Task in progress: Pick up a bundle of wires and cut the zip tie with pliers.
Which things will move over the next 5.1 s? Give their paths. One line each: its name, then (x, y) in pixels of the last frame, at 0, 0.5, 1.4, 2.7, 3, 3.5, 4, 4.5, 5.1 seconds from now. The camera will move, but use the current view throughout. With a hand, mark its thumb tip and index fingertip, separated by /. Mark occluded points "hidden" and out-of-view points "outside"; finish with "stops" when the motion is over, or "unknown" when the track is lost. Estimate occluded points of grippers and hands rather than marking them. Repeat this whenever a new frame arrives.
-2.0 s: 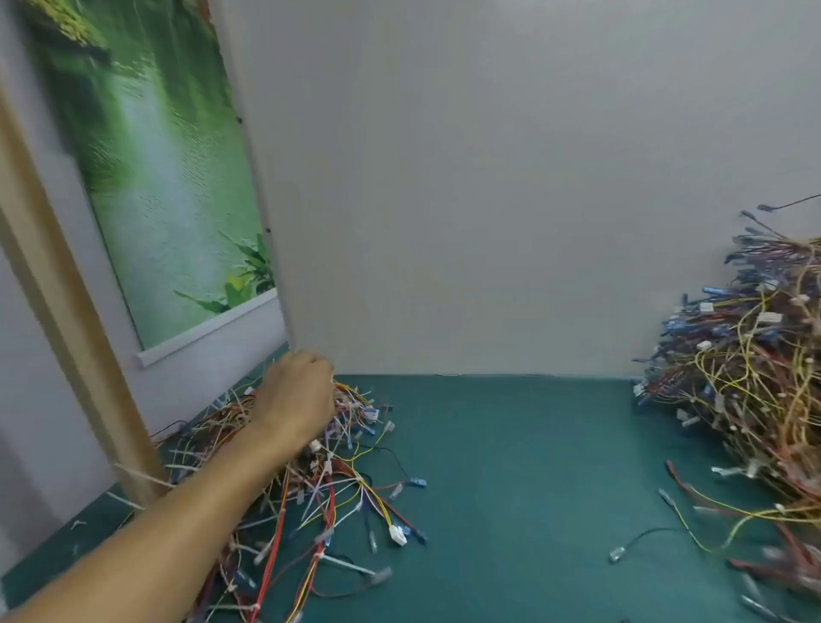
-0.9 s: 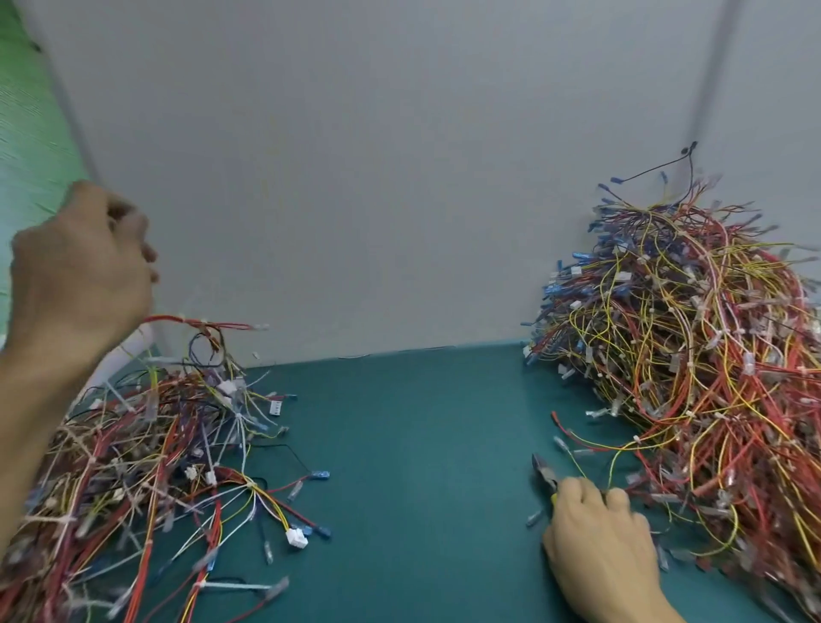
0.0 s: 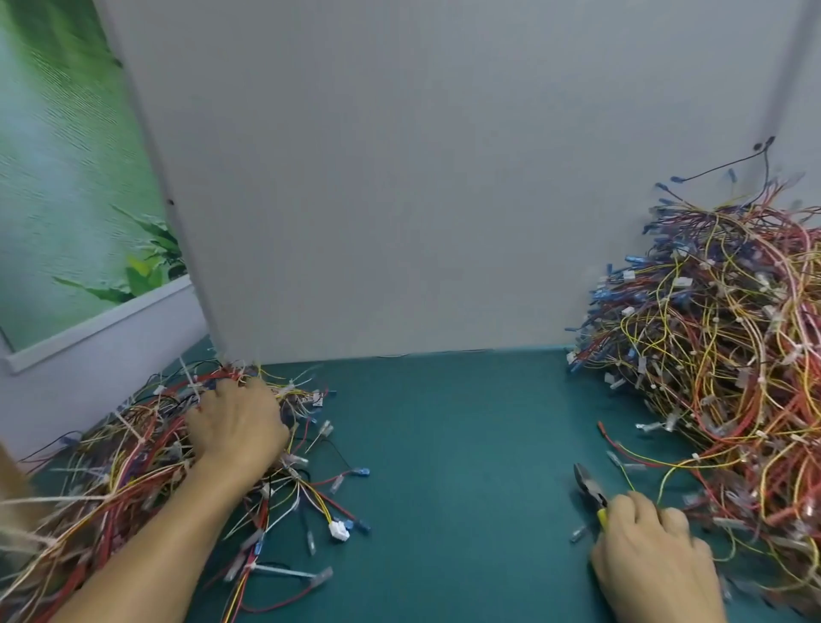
yellow-handled cutting pliers: (599, 505) (589, 506) (473, 464) (505, 447) (508, 444) (550, 438) (630, 436) (707, 428) (658, 414)
multicolored zip-tied wire bundle: hidden (379, 499) (443, 519) (451, 544) (445, 541) (428, 522) (452, 462) (504, 498) (447, 486)
left hand: (261, 416)/(250, 408) (399, 478)/(401, 483) (471, 556)/(465, 474) (342, 454)/(366, 426) (394, 483)/(413, 453) (302, 419)/(291, 395) (300, 430)/(296, 369) (237, 573)/(214, 555) (372, 577)/(380, 506)
right hand: (580, 508)/(589, 502) (571, 514)/(589, 509) (445, 499)/(440, 465) (470, 471)/(473, 453) (470, 462)/(474, 441) (509, 437)/(523, 425) (594, 409)/(609, 407) (680, 396)/(685, 417) (627, 378)/(647, 378)

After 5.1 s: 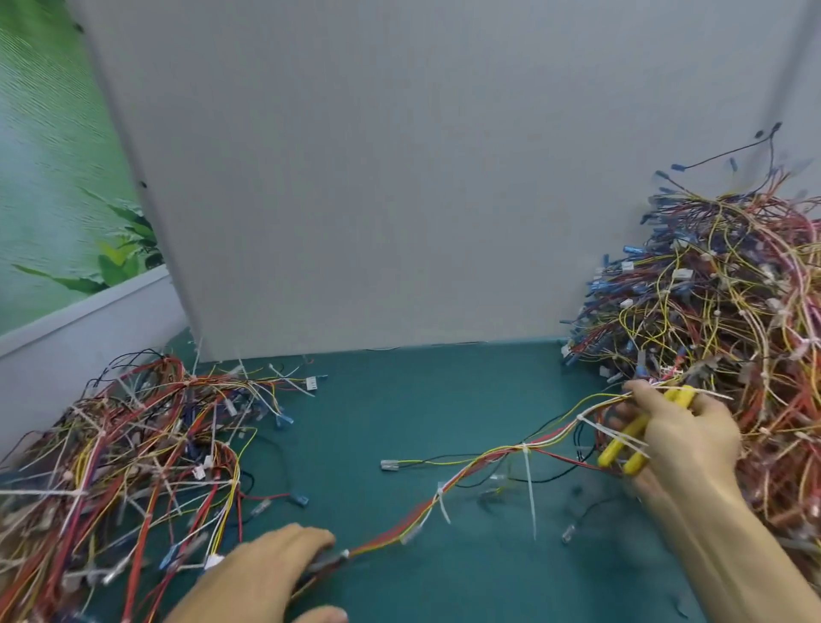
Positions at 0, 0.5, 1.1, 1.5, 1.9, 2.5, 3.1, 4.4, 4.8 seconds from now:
yellow-handled cutting pliers: (661, 411) (649, 349) (599, 450) (614, 461) (589, 448) (590, 453) (707, 495) (579, 476) (573, 492)
multicolored zip-tied wire bundle: (443, 488) (436, 457) (418, 501) (428, 517) (430, 521) (456, 546) (451, 528) (454, 600) (449, 603)
left hand: (363, 588)/(371, 511) (323, 528)/(336, 530) (244, 484)/(277, 502) (280, 549)/(313, 461) (295, 514)/(313, 507) (362, 470)/(405, 445) (374, 485)/(373, 432) (366, 520)/(370, 501) (374, 510)/(372, 489)
right hand: (629, 374)/(649, 373) (612, 329)/(639, 318) (561, 453)/(582, 438) (559, 447)/(576, 452) (544, 441)/(558, 441) (549, 453)/(561, 455) (641, 511)/(675, 515) (548, 494)/(565, 497) (542, 505)/(577, 509)

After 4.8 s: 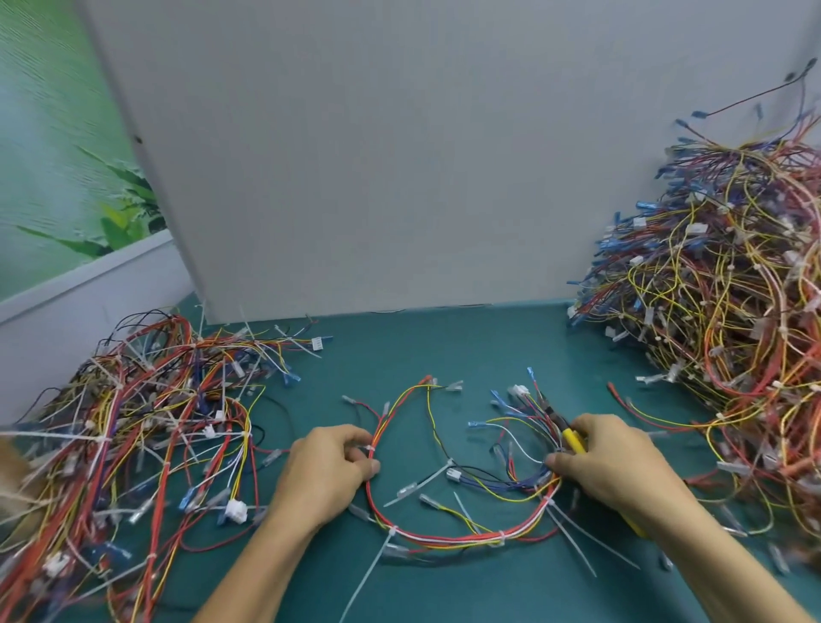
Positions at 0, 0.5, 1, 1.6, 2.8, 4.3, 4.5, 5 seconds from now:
yellow-handled cutting pliers: (573, 443) (588, 435) (614, 423) (642, 423) (580, 444) (612, 413) (611, 408) (576, 447)
multicolored zip-tied wire bundle: (452, 542) (456, 538) (439, 492) (450, 498) (434, 474) (416, 497) (415, 500) (403, 499)
left hand: (380, 459)/(377, 440) (379, 455)/(375, 439) (350, 446)/(358, 425) (362, 447)/(365, 434) (450, 397)/(471, 385) (530, 478)/(541, 475) (541, 455)/(549, 459) (513, 439)/(526, 446)
right hand: (543, 455)/(577, 459) (552, 443)/(573, 452) (566, 423)/(593, 415) (608, 414)/(612, 417) (561, 467)/(556, 453) (596, 447)/(580, 429) (578, 425)/(587, 433) (586, 445)/(580, 436)

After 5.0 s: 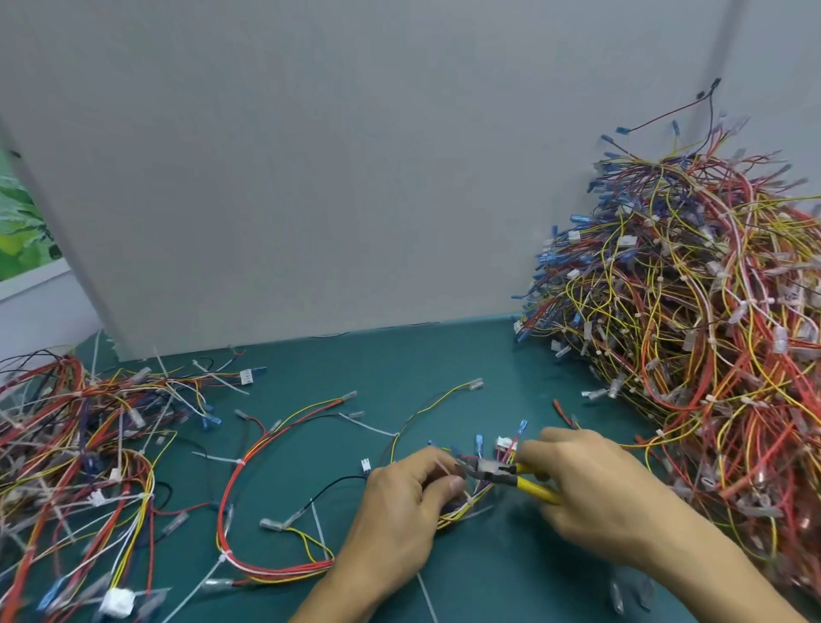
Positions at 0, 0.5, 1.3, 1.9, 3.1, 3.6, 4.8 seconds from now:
yellow-handled cutting pliers: (520, 480) (533, 501) (535, 508) (534, 508) (492, 489) (469, 481) (432, 517)
multicolored zip-tied wire bundle: (327, 564) (327, 566) (328, 566) (329, 566) (358, 555) (346, 563) (344, 559)
left hand: (453, 477)/(466, 486) (455, 480)/(464, 488) (455, 481)/(467, 490) (457, 482)/(469, 491) (379, 492)/(400, 479) (427, 534)/(433, 506) (405, 512)/(402, 502)
right hand: (530, 478)/(523, 468) (549, 491)/(521, 473) (549, 512)/(549, 505) (552, 506)/(541, 498) (499, 503)/(485, 491) (459, 498)/(469, 483) (412, 534)/(414, 504)

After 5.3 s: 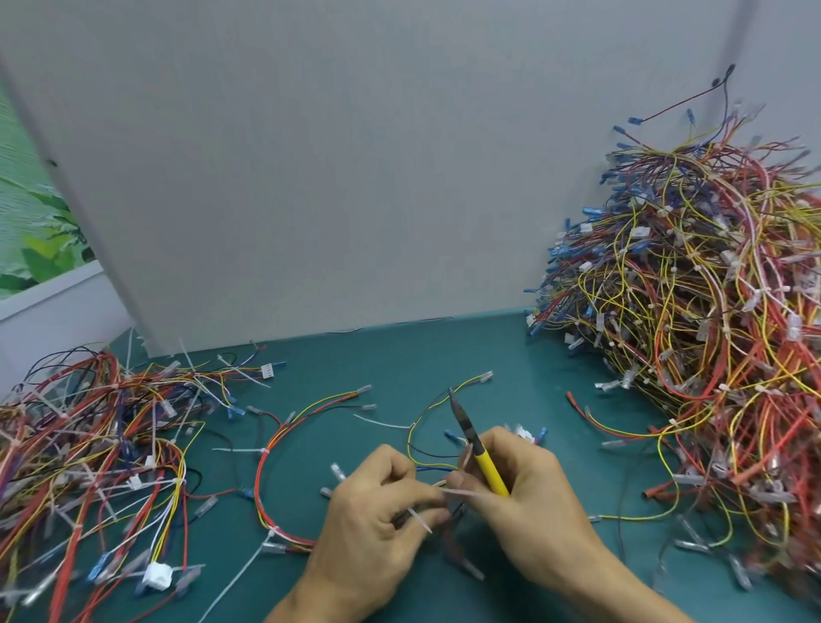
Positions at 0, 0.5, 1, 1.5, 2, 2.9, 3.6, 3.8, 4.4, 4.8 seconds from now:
yellow-handled cutting pliers: (482, 456) (489, 468) (502, 503) (502, 505) (498, 508) (505, 498) (492, 506) (490, 507) (489, 509) (487, 478)
multicolored zip-tied wire bundle: (372, 533) (373, 539) (385, 536) (389, 537) (390, 538) (391, 542) (394, 543) (394, 544) (399, 541) (379, 541)
left hand: (445, 515)/(452, 505) (440, 484)/(434, 492) (424, 476)/(423, 495) (428, 479)/(428, 490) (431, 481)/(431, 492) (413, 466)/(417, 483) (404, 469)/(406, 484) (405, 469)/(407, 484) (410, 472)/(414, 488) (358, 438)/(367, 435)
right hand: (445, 478)/(468, 481) (488, 476)/(476, 464) (545, 523)/(539, 508) (556, 527)/(543, 508) (554, 525)/(542, 511) (563, 529)/(551, 507) (544, 518)/(524, 496) (538, 514)/(518, 494) (562, 550)/(537, 526) (480, 492)/(482, 480)

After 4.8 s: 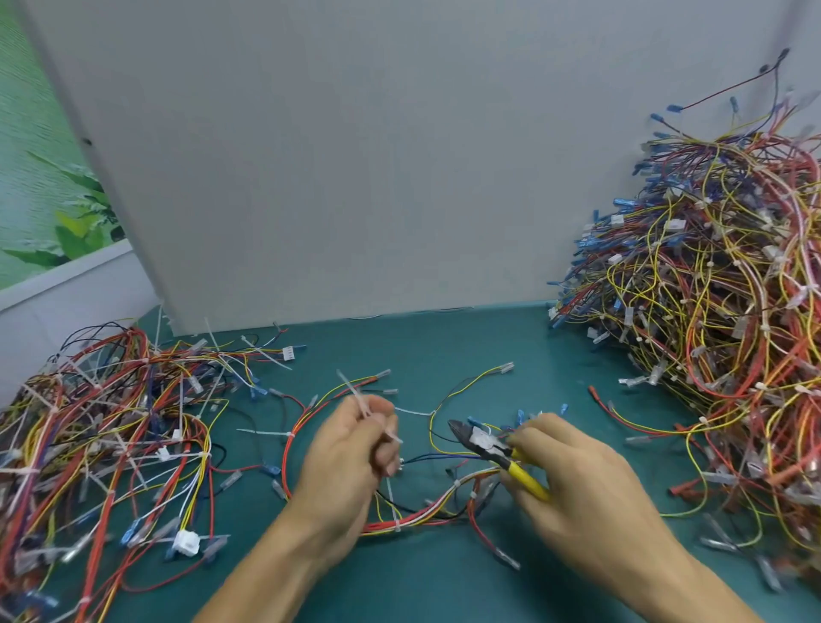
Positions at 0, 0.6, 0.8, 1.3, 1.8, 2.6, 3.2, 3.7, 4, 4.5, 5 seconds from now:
yellow-handled cutting pliers: (511, 466) (522, 468) (526, 460) (499, 469) (490, 471) (528, 502) (516, 518) (514, 521) (521, 506) (469, 497) (538, 453)
multicolored zip-tied wire bundle: (402, 523) (424, 515) (433, 507) (430, 481) (442, 497) (442, 514) (440, 523) (438, 525) (439, 520) (424, 524) (474, 502)
left hand: (382, 421)/(392, 419) (381, 438)/(383, 433) (436, 542)/(438, 495) (438, 490)/(438, 475) (455, 511)/(460, 488) (450, 475)/(446, 484) (453, 480)/(444, 488) (452, 481)/(441, 491) (445, 471)/(442, 483) (338, 440)/(338, 425) (430, 510)/(447, 489)
right hand: (503, 480)/(506, 468) (518, 473)/(534, 469) (522, 467)/(540, 467) (501, 490)/(491, 449) (466, 483)/(488, 480) (524, 492)/(517, 464) (525, 503)/(519, 492) (542, 546)/(538, 524) (528, 497)/(531, 481) (446, 508)/(479, 500) (508, 476)/(534, 473)

